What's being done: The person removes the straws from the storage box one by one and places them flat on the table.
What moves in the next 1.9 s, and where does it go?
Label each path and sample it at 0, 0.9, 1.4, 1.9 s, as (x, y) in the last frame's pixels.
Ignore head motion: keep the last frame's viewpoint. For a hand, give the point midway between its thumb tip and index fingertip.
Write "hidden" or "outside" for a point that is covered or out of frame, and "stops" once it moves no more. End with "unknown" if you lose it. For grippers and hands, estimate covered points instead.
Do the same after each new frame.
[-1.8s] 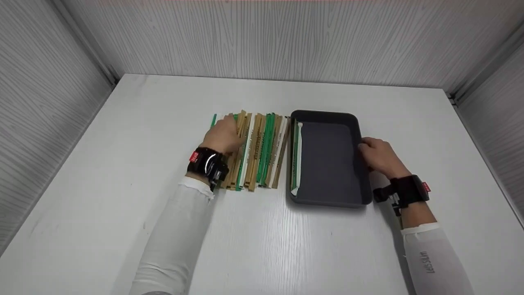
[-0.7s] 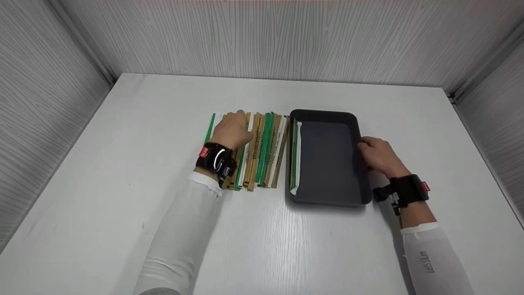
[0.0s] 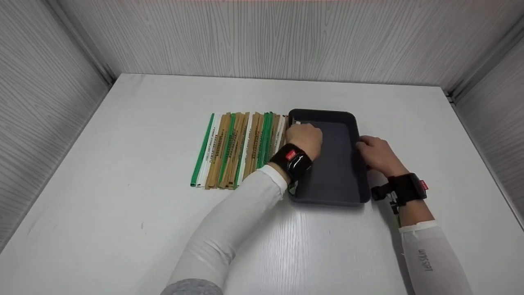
white paper-wrapped straw: (297, 124) (318, 132) (330, 134) (320, 123)
left hand: (305, 144) (315, 150) (318, 152) (309, 126)

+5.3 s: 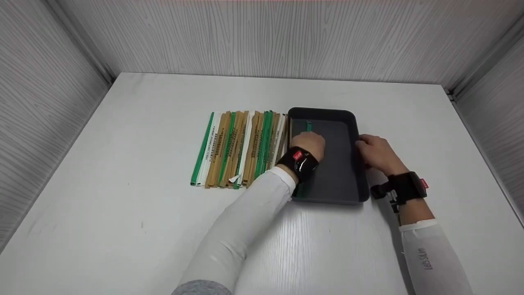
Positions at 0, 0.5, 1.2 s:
green wrapped straw: (306, 152) (329, 137) (288, 113)
left hand: (311, 149) (317, 151) (279, 116)

